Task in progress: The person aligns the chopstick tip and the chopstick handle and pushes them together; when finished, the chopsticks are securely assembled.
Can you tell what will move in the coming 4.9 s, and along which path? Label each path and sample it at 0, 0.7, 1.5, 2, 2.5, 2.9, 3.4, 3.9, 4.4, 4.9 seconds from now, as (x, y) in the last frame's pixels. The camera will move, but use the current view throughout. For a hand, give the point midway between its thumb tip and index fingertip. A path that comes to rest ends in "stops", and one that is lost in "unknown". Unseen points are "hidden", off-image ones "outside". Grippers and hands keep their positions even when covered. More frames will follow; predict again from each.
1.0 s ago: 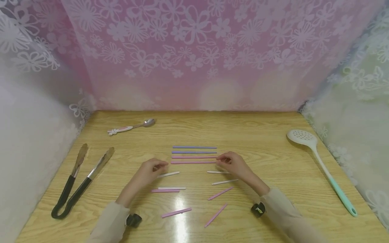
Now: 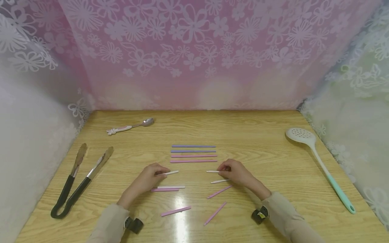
white chopstick handle: (167, 173) (176, 169) (182, 170) (185, 171) (187, 172) (185, 171) (183, 171) (182, 169) stops
white chopstick tip: (218, 171) (210, 169) (208, 169) (210, 171) (210, 172) (209, 172) (207, 171) (208, 168) stops
left hand: (172, 174) (181, 169) (187, 170) (190, 172) (191, 174) (190, 172) (187, 171) (179, 169) stops
right hand: (223, 172) (216, 170) (211, 170) (210, 173) (211, 174) (209, 174) (212, 172) (216, 170) (214, 167) (213, 167)

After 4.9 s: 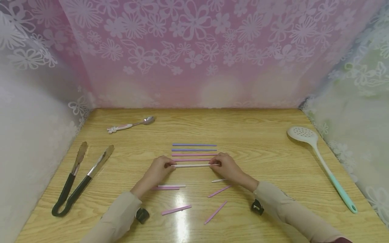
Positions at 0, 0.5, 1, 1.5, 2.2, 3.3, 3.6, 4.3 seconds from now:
white chopstick handle: (172, 186) (172, 186) (172, 186) (172, 186) (172, 186) (178, 178) (182, 178) (183, 175)
white chopstick tip: (222, 180) (222, 180) (222, 180) (222, 180) (223, 179) (212, 177) (208, 176) (210, 175)
left hand: (181, 166) (180, 166) (173, 165) (172, 178) (175, 185) (181, 178) (185, 178) (185, 177)
right hand: (214, 166) (214, 166) (219, 164) (226, 174) (227, 179) (217, 178) stops

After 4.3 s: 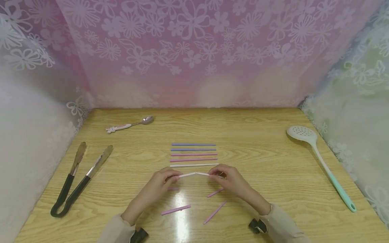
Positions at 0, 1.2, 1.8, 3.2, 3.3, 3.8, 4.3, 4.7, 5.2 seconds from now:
pink chopstick handle: (173, 189) (173, 189) (173, 189) (173, 189) (173, 189) (173, 189) (173, 189) (173, 189) (163, 190)
left hand: (184, 177) (189, 177) (190, 175) (179, 172) (179, 172) (179, 173) (174, 174) (175, 181) (176, 188)
right hand: (214, 177) (213, 179) (214, 176) (215, 171) (215, 171) (215, 171) (219, 174) (221, 184) (224, 190)

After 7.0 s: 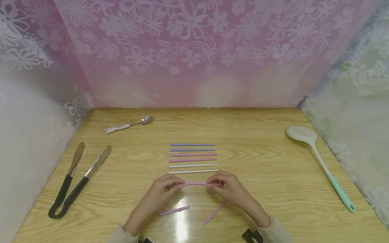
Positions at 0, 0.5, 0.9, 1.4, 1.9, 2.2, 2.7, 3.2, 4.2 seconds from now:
left hand: (188, 186) (189, 189) (188, 190) (189, 187) (180, 182) (177, 180) (177, 179) (177, 179) (179, 205)
right hand: (212, 185) (208, 188) (206, 188) (205, 186) (213, 179) (215, 177) (214, 178) (214, 178) (217, 209)

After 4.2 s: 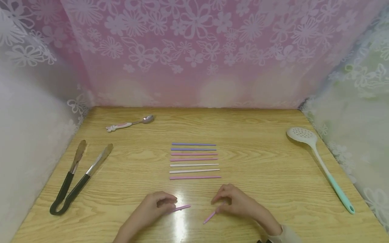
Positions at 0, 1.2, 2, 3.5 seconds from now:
pink chopstick handle: (177, 209) (182, 196) (183, 195) (182, 185)
pink chopstick tip: (213, 214) (208, 193) (208, 193) (210, 185)
left hand: (181, 204) (187, 197) (186, 196) (182, 185)
right hand: (218, 208) (215, 193) (213, 194) (213, 186)

